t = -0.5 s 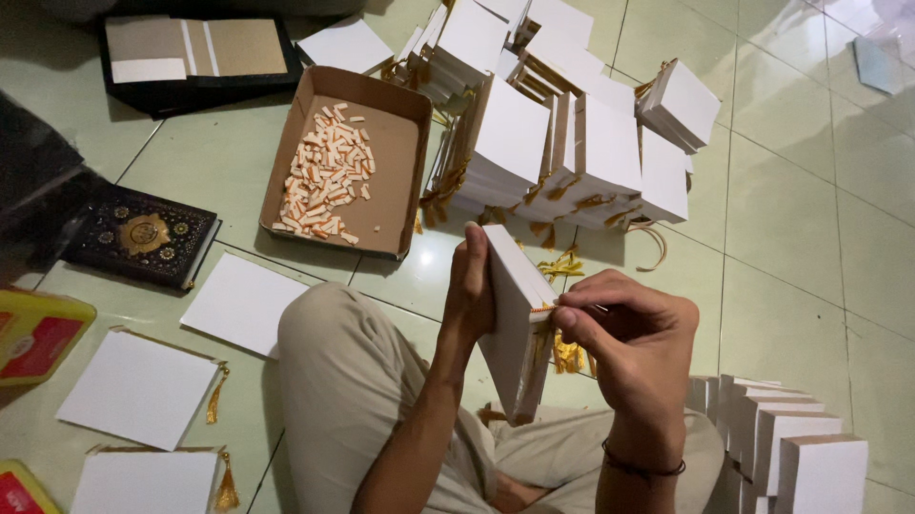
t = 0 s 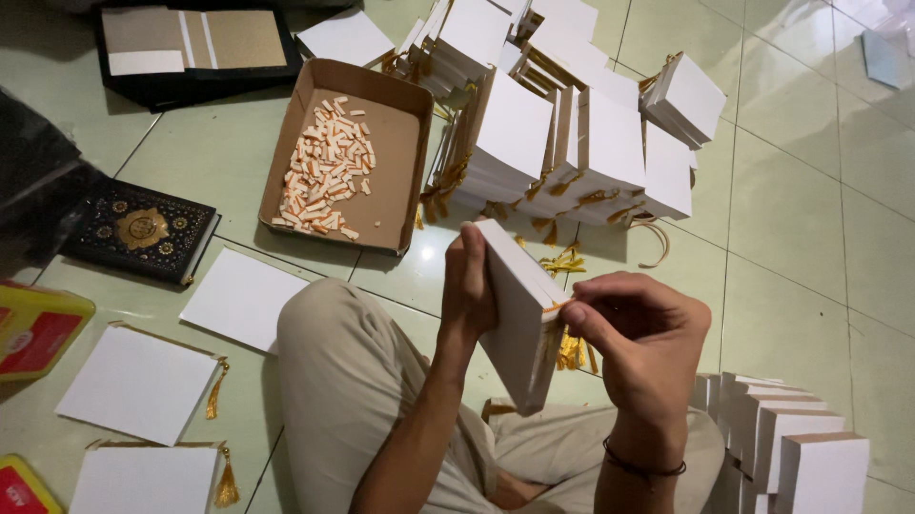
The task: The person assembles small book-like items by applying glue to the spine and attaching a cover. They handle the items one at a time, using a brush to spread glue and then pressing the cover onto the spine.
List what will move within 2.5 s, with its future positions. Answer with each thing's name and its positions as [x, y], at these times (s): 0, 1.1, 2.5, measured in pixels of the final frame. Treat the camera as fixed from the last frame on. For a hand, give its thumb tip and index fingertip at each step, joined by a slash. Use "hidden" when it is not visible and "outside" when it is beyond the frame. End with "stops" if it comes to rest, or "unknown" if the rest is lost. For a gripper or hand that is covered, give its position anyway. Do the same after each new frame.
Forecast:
left hand: [465, 234]/[496, 267] [450, 299]/[464, 302] [445, 290]/[466, 295]
right hand: [566, 313]/[580, 300] [602, 377]/[624, 360] [593, 354]/[628, 334]

